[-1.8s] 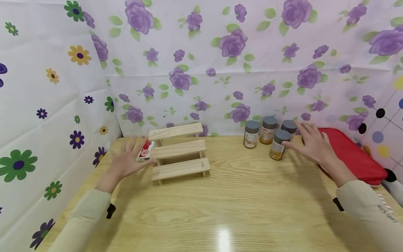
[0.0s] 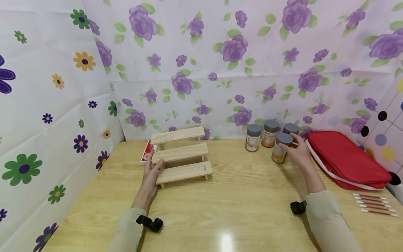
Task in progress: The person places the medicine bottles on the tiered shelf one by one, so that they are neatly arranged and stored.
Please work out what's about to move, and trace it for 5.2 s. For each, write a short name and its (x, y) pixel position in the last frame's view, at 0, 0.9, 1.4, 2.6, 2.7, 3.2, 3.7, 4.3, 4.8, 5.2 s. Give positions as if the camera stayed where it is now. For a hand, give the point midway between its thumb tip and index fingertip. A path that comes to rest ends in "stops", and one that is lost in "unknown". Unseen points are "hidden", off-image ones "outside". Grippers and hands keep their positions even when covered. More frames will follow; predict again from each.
medicine bottle with grey cap: (281, 148) (281, 149) (279, 146) (260, 131) (257, 128) (235, 119) (212, 116) (180, 119) (168, 123) (165, 124)
right hand: (281, 136) (281, 138) (280, 135) (260, 119) (257, 118) (234, 108) (210, 105) (178, 107) (164, 111) (162, 113)

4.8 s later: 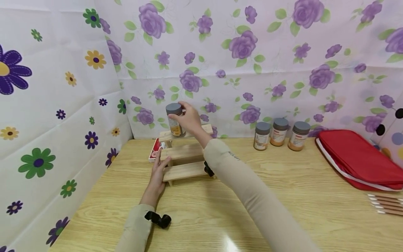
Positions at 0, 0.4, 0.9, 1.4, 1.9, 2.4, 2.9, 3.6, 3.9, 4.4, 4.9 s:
right hand: (172, 109) (170, 110) (170, 112) (181, 119) (201, 121) (222, 126) (242, 126) (261, 124) stops

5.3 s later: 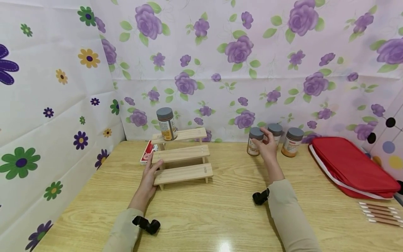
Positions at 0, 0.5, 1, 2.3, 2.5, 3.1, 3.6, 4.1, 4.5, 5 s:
medicine bottle with grey cap: (254, 141) (255, 141) (254, 142) (244, 135) (241, 133) (219, 121) (198, 117) (189, 120) stops
right hand: (254, 133) (254, 133) (253, 134) (245, 126) (242, 124) (218, 112) (197, 107) (187, 109) stops

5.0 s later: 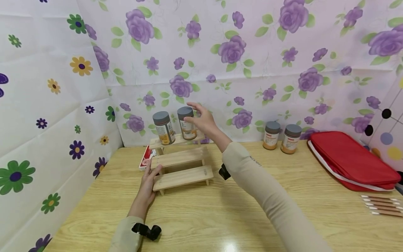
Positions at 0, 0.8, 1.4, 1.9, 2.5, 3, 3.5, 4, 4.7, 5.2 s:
right hand: (184, 111) (201, 121) (233, 126) (260, 124) (286, 122) (292, 125) (290, 129) stops

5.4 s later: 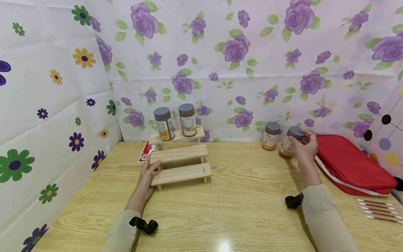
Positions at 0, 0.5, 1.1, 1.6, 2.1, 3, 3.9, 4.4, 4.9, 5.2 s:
medicine bottle with grey cap: (292, 141) (288, 139) (269, 134) (235, 128) (196, 132) (171, 143) (165, 144) stops
right hand: (290, 132) (288, 128) (266, 123) (232, 118) (193, 122) (167, 133) (160, 134) (171, 130) (198, 122) (211, 123)

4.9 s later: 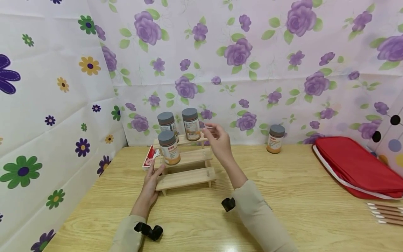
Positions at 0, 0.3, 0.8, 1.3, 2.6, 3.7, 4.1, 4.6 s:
medicine bottle with grey cap: (276, 139) (276, 139) (276, 139) (276, 139) (275, 139) (273, 134) (258, 129) (234, 131)
right hand: (202, 126) (215, 127) (247, 122) (273, 121) (274, 130) (273, 128) (258, 123) (235, 125)

